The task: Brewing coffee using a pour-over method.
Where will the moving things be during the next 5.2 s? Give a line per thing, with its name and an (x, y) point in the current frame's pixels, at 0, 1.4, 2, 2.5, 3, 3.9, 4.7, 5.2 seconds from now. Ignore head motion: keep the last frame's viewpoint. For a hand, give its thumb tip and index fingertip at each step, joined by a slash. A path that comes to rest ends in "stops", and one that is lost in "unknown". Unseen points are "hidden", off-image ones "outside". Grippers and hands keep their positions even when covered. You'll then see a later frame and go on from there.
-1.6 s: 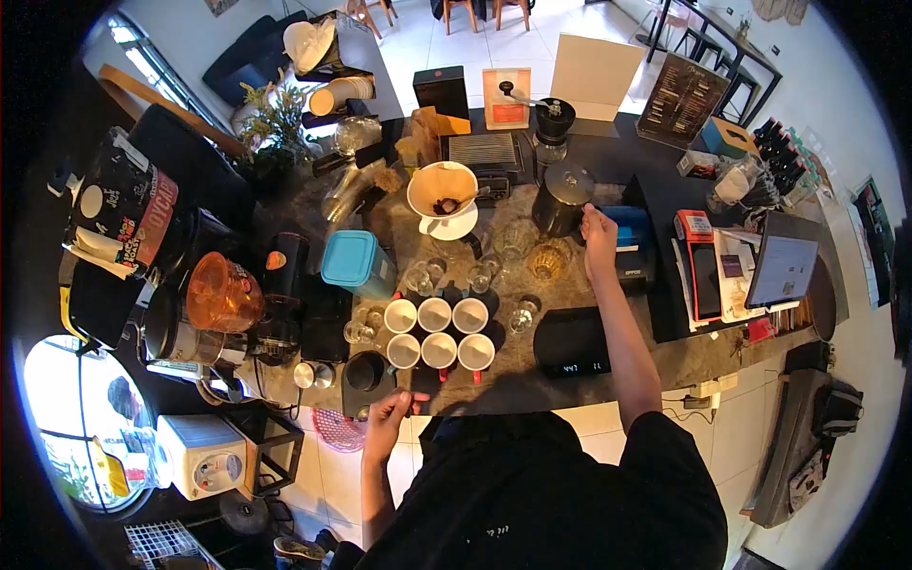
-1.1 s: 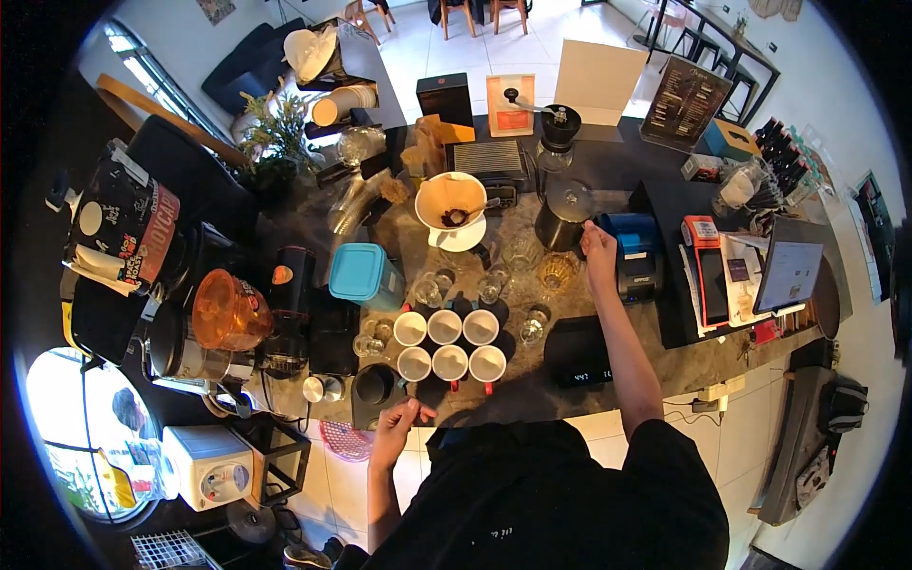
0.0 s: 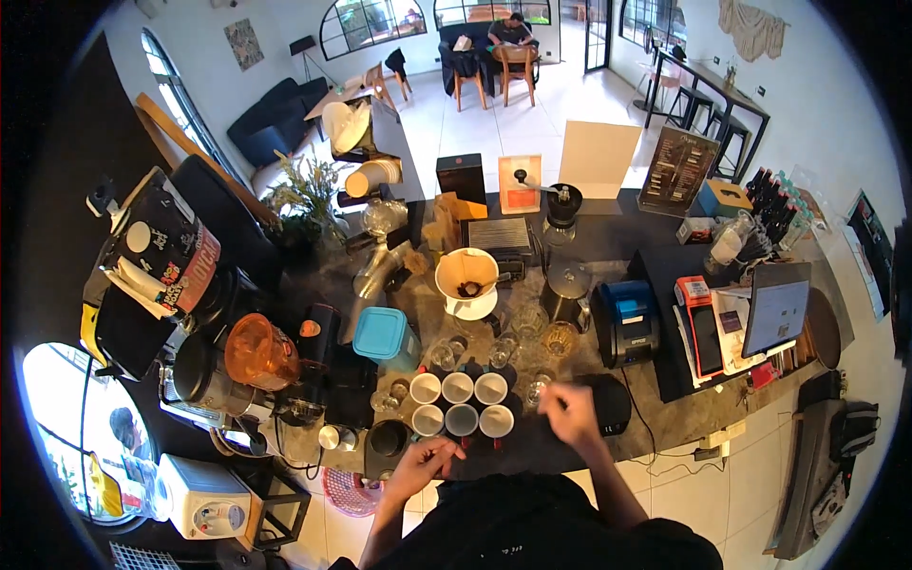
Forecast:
left hand: (452, 451)/(461, 453) (506, 450)/(543, 431) (492, 443)/(533, 408) (492, 444)/(538, 404) (487, 441)/(531, 402) (517, 441)/(520, 434) (496, 409)/(498, 414) (486, 410)/(489, 429)
right hand: (540, 394)/(543, 399) (546, 393)/(520, 413) (552, 390)/(521, 407) (559, 399)/(534, 404) (531, 410)/(522, 410) (522, 435)/(510, 418) (577, 386)/(562, 400) (593, 376)/(581, 397)

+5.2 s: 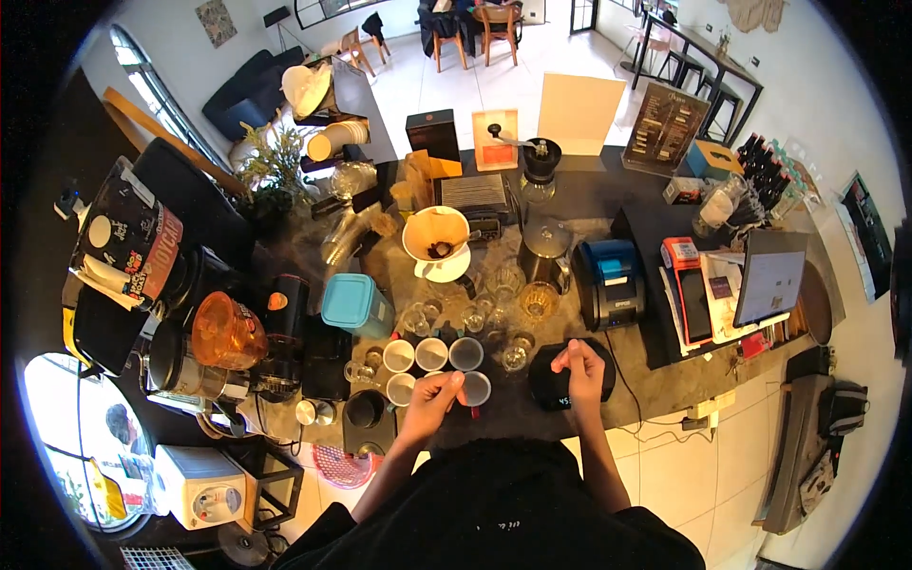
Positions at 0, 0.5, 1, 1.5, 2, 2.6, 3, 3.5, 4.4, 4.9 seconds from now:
left hand: (461, 379)/(465, 398) (458, 387)/(461, 400) (465, 393)/(470, 399) (462, 383)/(462, 406) (470, 375)/(467, 398) (466, 376)/(465, 398) (446, 351)/(440, 341) (432, 286)/(415, 268) (454, 280)/(430, 250) (458, 285)/(438, 254)
right hand: (575, 342)/(562, 363) (551, 336)/(537, 358) (550, 342)/(535, 361) (565, 347)/(555, 350) (541, 368)/(540, 362) (531, 368)/(529, 363) (532, 366)/(530, 362) (495, 290)/(492, 284) (465, 290)/(479, 285) (469, 298)/(483, 291)

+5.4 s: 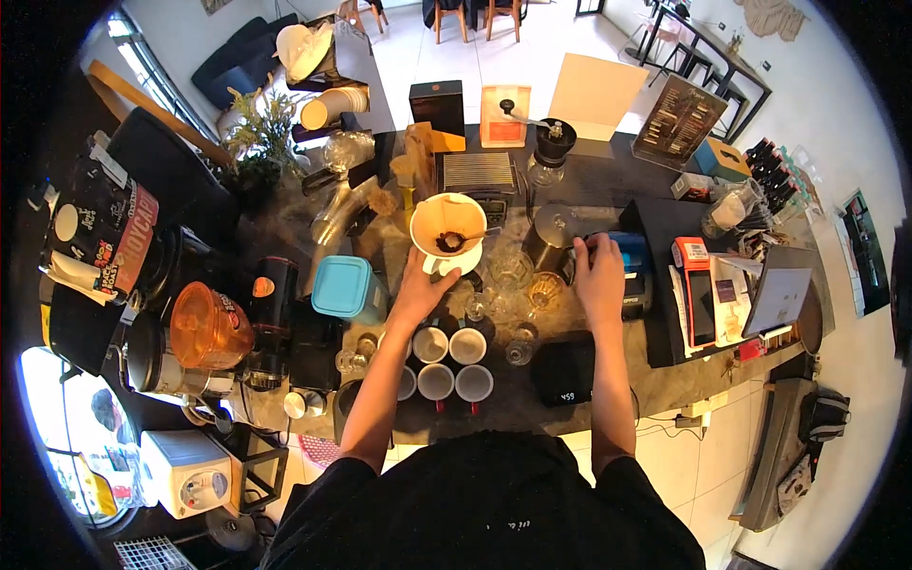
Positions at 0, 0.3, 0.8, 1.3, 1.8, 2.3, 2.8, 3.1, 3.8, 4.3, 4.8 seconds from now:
black gooseneck kettle: (550, 237) (549, 239) (549, 238) (550, 238) (551, 240) (550, 240) (560, 225) (577, 214) (590, 239) (574, 246) (571, 242)
right hand: (571, 240)/(584, 253) (571, 246)/(573, 267) (572, 243)/(575, 271) (572, 245)/(574, 273) (571, 246)/(576, 273) (576, 244)/(578, 271) (592, 230)/(589, 256) (624, 214)/(625, 247) (653, 222)/(663, 260) (629, 226)/(640, 262) (621, 217)/(633, 254)

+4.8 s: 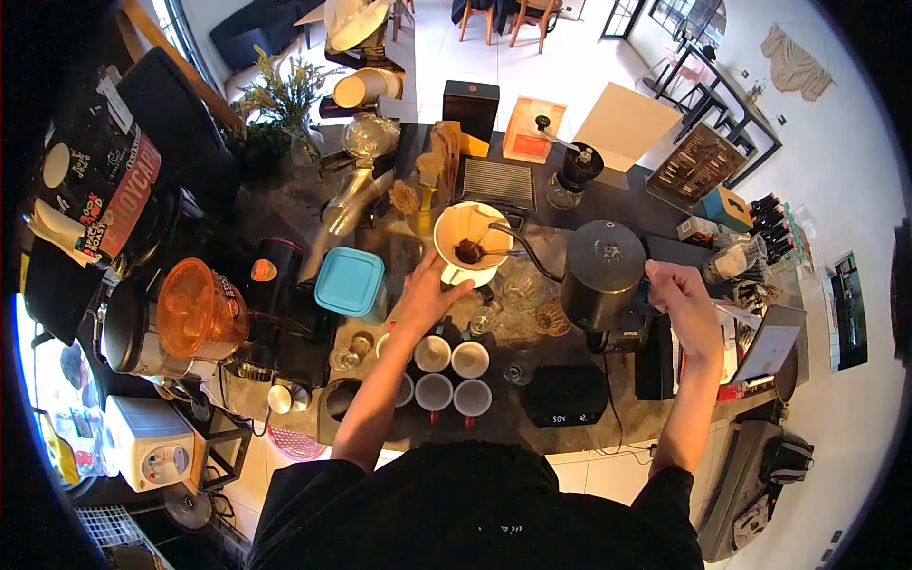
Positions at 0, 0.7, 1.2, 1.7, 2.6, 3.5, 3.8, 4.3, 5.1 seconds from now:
right hand: (650, 261)/(654, 297) (651, 267)/(653, 298) (643, 260)/(640, 287) (649, 265)/(649, 298) (651, 257)/(655, 291) (652, 255)/(646, 275) (661, 261)/(658, 281) (657, 256)/(658, 286) (656, 257)/(661, 291)

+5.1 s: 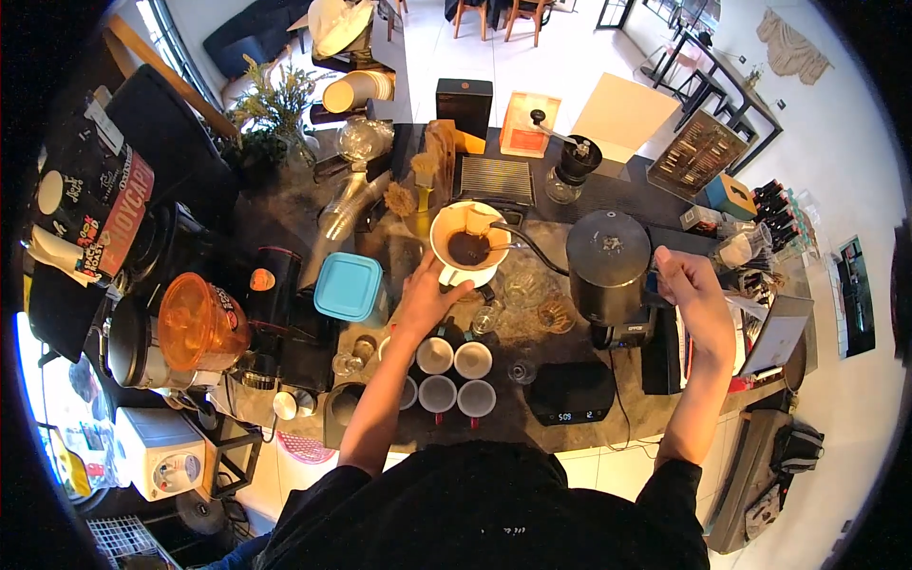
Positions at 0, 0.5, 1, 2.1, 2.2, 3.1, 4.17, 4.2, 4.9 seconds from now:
right hand: (659, 250)/(664, 284) (656, 246)/(658, 280) (652, 244)/(660, 280) (652, 247)/(653, 284) (655, 242)/(654, 279) (646, 243)/(653, 279) (649, 241)/(656, 272) stops

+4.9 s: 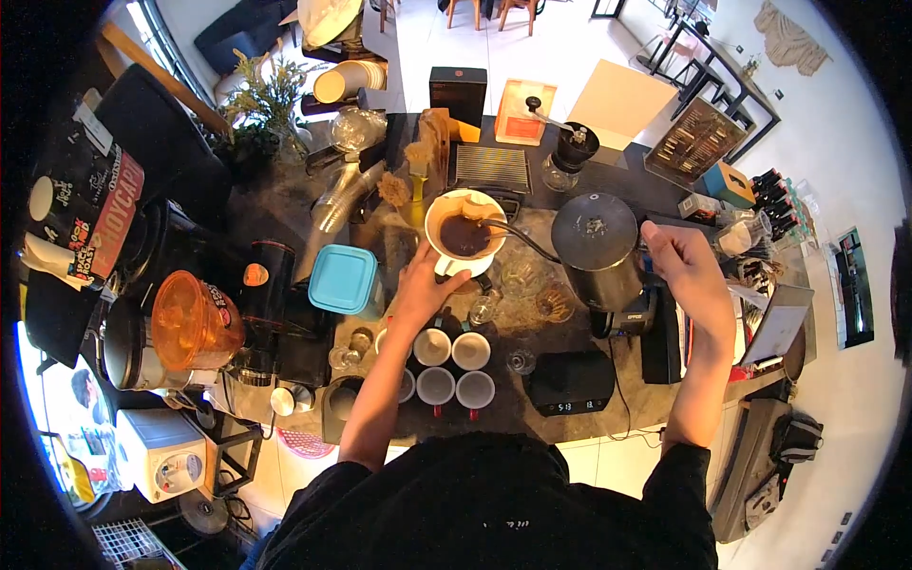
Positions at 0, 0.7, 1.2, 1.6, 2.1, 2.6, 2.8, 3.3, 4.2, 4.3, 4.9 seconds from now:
right hand: (645, 224)/(653, 257) (644, 224)/(652, 261) (640, 218)/(651, 255) (633, 218)/(639, 255) (633, 217)/(645, 256) (632, 211)/(645, 256) (631, 208)/(646, 255) (632, 214)/(646, 257) (628, 213)/(643, 256) (630, 216)/(645, 257) (626, 224)/(635, 254)

